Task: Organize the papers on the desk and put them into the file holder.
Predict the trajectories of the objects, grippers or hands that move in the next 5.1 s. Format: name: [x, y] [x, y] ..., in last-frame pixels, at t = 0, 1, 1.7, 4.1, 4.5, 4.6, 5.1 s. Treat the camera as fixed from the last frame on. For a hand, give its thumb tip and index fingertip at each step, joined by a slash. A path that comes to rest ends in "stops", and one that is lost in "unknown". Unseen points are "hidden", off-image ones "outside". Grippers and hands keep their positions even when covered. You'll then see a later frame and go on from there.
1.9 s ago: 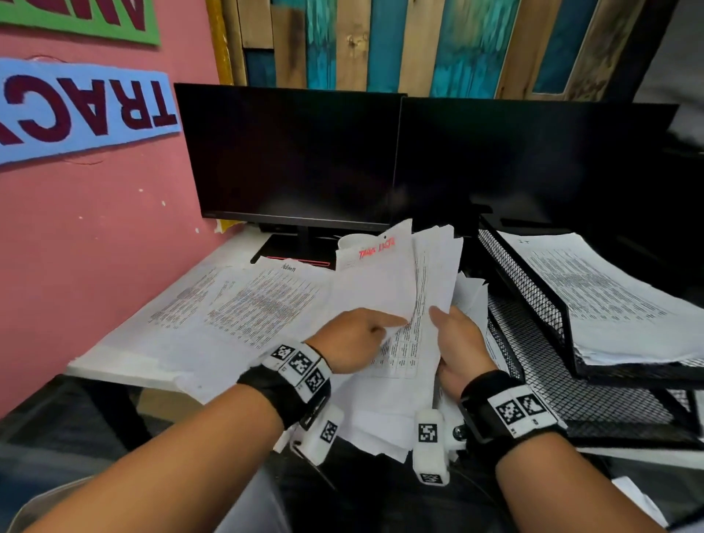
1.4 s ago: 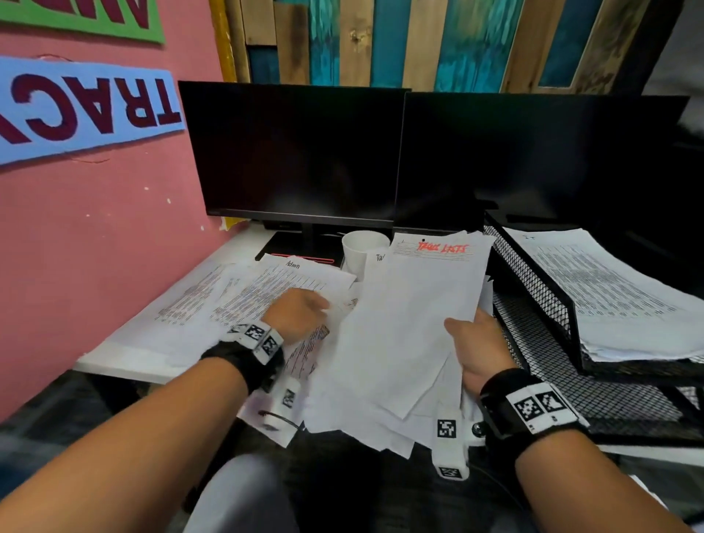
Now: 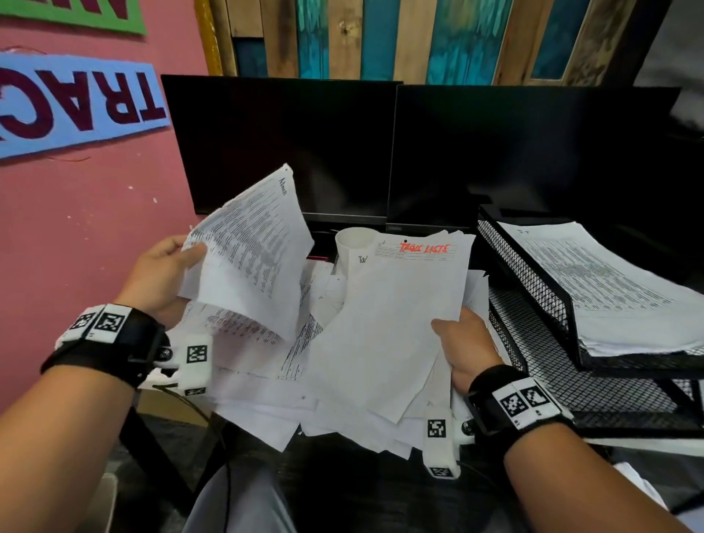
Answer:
stack of printed papers: [391, 335] [391, 312] [388, 219] hidden hidden hidden [580, 278]
printed sheet headed Admin: [253, 251] [396, 284] [391, 219] hidden hidden hidden hidden
left hand: [206, 246]/[206, 248] [325, 311]/[328, 305] [337, 241]/[338, 221] unknown
right hand: [434, 329]/[424, 309] [454, 284]/[438, 287] [447, 257]/[445, 232] unknown

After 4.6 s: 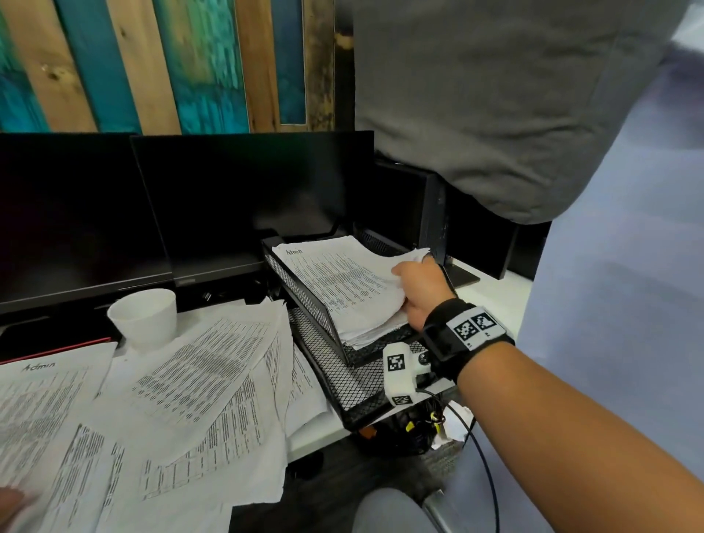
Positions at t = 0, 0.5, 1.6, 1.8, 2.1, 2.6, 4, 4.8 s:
stack of printed papers: [201, 370] [201, 370] [201, 370] [198, 375] [195, 370] [223, 367] [236, 374] [223, 389]
printed sheet headed Task List: hidden hidden hidden hidden hidden hidden outside [40, 468]

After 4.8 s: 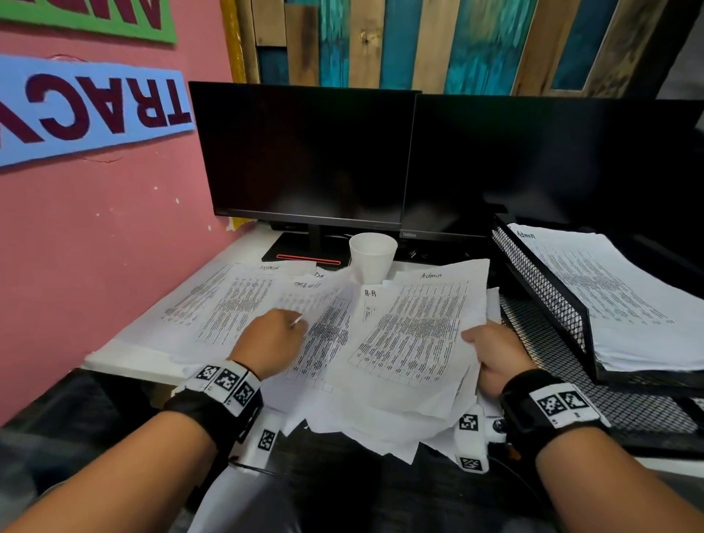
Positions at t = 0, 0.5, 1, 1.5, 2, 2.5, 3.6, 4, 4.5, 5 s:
stack of printed papers: [409, 339] [416, 333] [429, 353] [429, 353] [430, 343] [414, 332] [401, 350] [400, 350] [402, 331] [383, 292]
printed sheet headed Task List: [308, 335] [411, 328] [431, 347] [428, 351] [432, 336] hidden hidden hidden hidden hidden
printed sheet headed H.R: hidden hidden [373, 324] [376, 321] [334, 248] [373, 314] [396, 345] [395, 345] [402, 326] hidden
printed sheet headed IT: hidden [332, 317] [332, 317] [332, 317] [332, 317] [332, 317] [332, 317] [309, 309] [311, 260] [381, 279]
left hand: [302, 320]/[296, 341] [457, 366]/[450, 372] [351, 333]/[344, 307] [371, 334]/[358, 338] [280, 238]/[288, 247] [327, 296]/[335, 297] [292, 333]/[283, 318] [272, 310]/[269, 313] [267, 285]/[271, 280] [327, 287]/[327, 265]
right hand: [468, 342]/[454, 325] [444, 342]/[433, 322] [493, 352]/[470, 334] [481, 350]/[467, 330] [480, 344]/[466, 323] [446, 321]/[435, 301] [448, 354]/[434, 335] [447, 353]/[434, 333] [441, 325]/[429, 306] [437, 276]/[423, 274]

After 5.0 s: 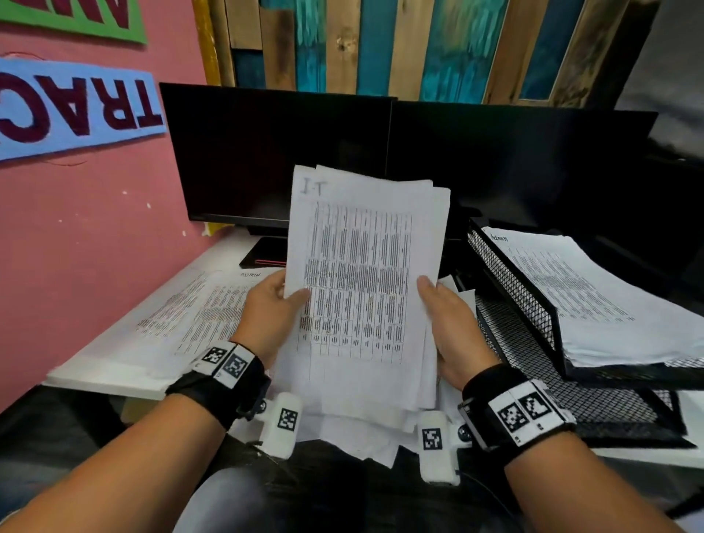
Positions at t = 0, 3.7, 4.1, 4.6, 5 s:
stack of printed papers: [363, 297] [559, 376] [544, 364] stops
stack of printed papers: hidden [356, 363] [356, 363] [356, 363] [374, 324]
left hand: [307, 293]/[306, 271] [246, 376]/[244, 360] [275, 379]/[279, 369] [273, 381]/[275, 369] [276, 368]/[277, 367]
right hand: [415, 280]/[402, 278] [586, 393]/[585, 378] [449, 343]/[443, 329] [411, 320]/[430, 305] [421, 313]/[413, 301]

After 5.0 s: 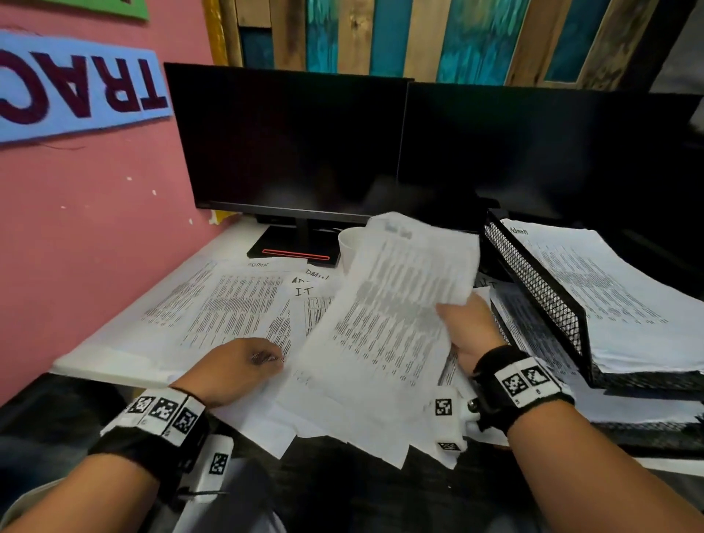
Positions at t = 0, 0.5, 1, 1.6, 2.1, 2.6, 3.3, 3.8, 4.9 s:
stack of printed papers: [385, 319] [403, 353] [399, 356] [399, 346] [437, 318] [394, 324] [422, 344] [411, 338] [400, 345]
printed sheet headed IT: [311, 311] [311, 311] [324, 283] [271, 220] [343, 264] [390, 318] [418, 344] [408, 338] hidden
printed sheet with table: hidden hidden hidden hidden hidden hidden [331, 312] [282, 269] [397, 342]
left hand: [284, 363]/[284, 362] [312, 328]/[299, 300] [300, 311]/[293, 323] [205, 200]/[208, 220] [279, 235]/[293, 241] [337, 280]/[335, 280] [302, 306]/[304, 315] [234, 280]/[242, 277] [280, 311]/[269, 294]
right hand: [435, 308]/[426, 296] [458, 343]/[444, 328] [456, 347]/[440, 330] [450, 333]/[433, 311] [463, 311]/[453, 284] [434, 311]/[429, 294] [469, 346]/[460, 331] [456, 337]/[448, 324] [446, 348]/[444, 333]

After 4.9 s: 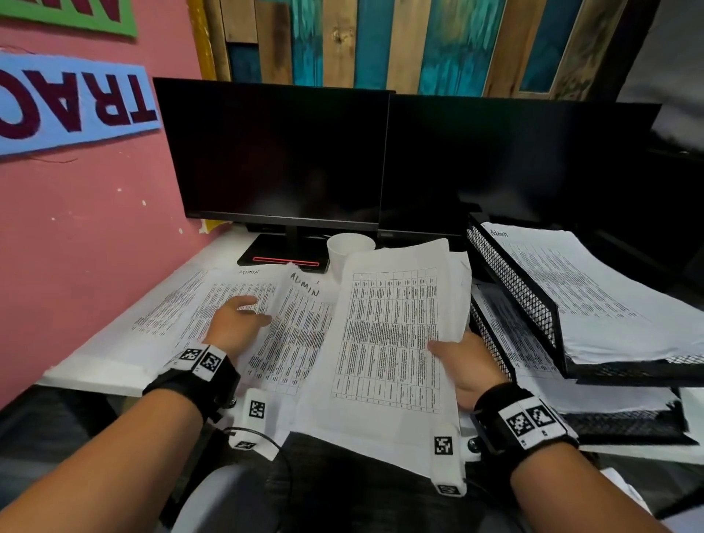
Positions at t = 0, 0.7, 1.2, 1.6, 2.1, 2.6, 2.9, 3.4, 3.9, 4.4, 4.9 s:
stack of printed papers: [387, 346] [392, 348] [365, 331] [360, 346] [362, 348] [376, 346] [386, 341] [367, 270] [371, 285] [373, 277] [375, 272]
printed sheet headed ADMIN: [292, 339] [237, 265] [354, 326] [357, 341] [360, 343] [374, 346] hidden hidden hidden hidden hidden
printed sheet headed ADMIN: [220, 306] [220, 306] [220, 306] [220, 306] [230, 308] [343, 266] [388, 314] [368, 259] hidden hidden hidden
left hand: [270, 317]/[258, 300] [190, 275]/[202, 278] [307, 318]/[317, 311] [279, 328]/[279, 320] [258, 350]/[257, 327] [340, 327]/[355, 322] [397, 368]/[403, 361] [320, 286]/[322, 268] [331, 271]/[330, 253] [334, 251]/[335, 242] [336, 274]/[339, 264]
right hand: [431, 347]/[429, 333] [435, 348]/[430, 338] [422, 311]/[410, 315] [410, 343]/[401, 327] [413, 344]/[408, 334] [423, 322]/[416, 329] [404, 338]/[399, 325] [413, 289]/[407, 267] [425, 277]/[432, 261] [425, 289]/[433, 262] [412, 300]/[430, 271]

